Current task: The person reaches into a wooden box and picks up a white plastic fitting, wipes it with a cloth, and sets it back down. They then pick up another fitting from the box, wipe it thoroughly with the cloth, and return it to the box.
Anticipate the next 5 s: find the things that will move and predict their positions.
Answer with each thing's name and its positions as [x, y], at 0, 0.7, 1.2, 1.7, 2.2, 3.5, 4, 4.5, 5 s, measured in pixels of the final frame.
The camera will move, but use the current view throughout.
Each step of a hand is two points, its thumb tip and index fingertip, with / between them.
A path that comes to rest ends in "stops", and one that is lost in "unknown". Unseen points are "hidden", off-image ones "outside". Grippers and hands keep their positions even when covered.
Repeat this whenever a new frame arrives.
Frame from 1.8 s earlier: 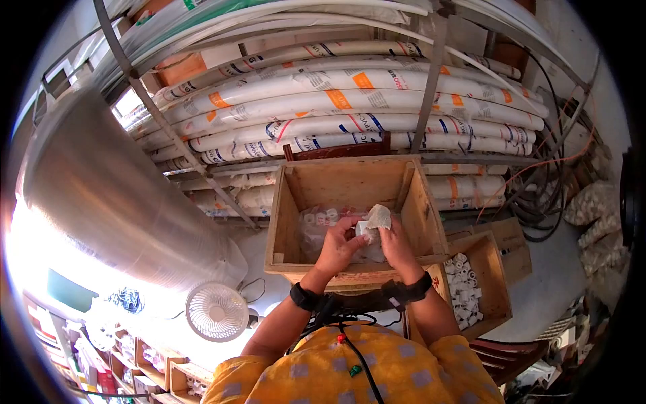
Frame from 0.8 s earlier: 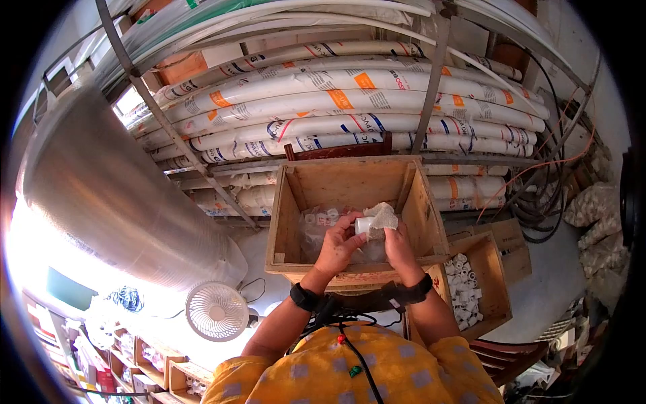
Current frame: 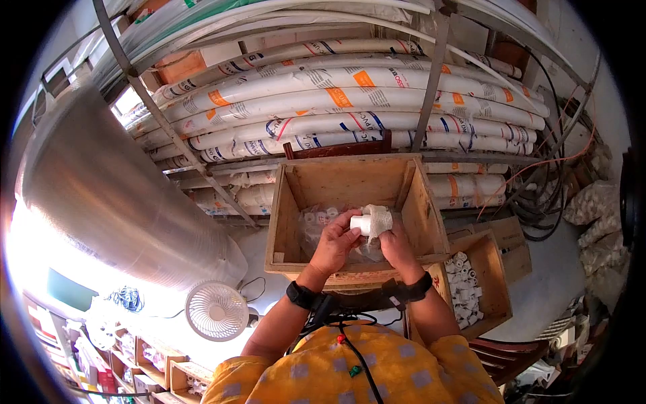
off-white wiping cloth: [380, 220] [378, 222] [384, 218] [388, 218] [373, 225] [368, 222] [373, 221] [372, 223] [367, 226]
left hand: [358, 227]/[362, 213] [368, 236]/[365, 213] [368, 237]/[365, 213] [369, 235]/[368, 211] [358, 224]/[363, 212] [351, 219]/[361, 211] [354, 223]/[364, 217] [352, 220]/[364, 221] [350, 220]/[361, 218]

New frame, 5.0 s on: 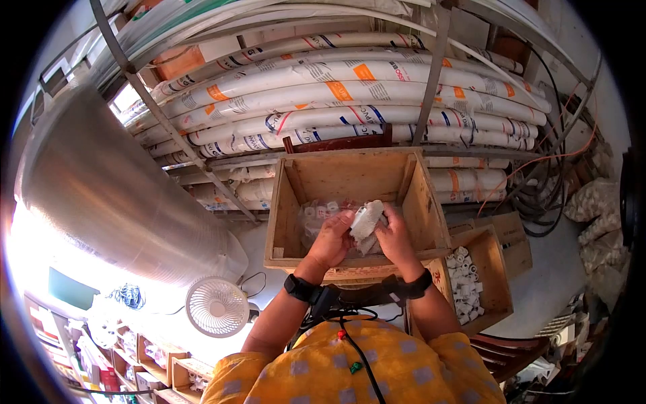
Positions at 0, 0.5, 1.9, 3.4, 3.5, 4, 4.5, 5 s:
off-white wiping cloth: [367, 220] [366, 218] [368, 214] [369, 216] [370, 216] [370, 216] [382, 213] [373, 215]

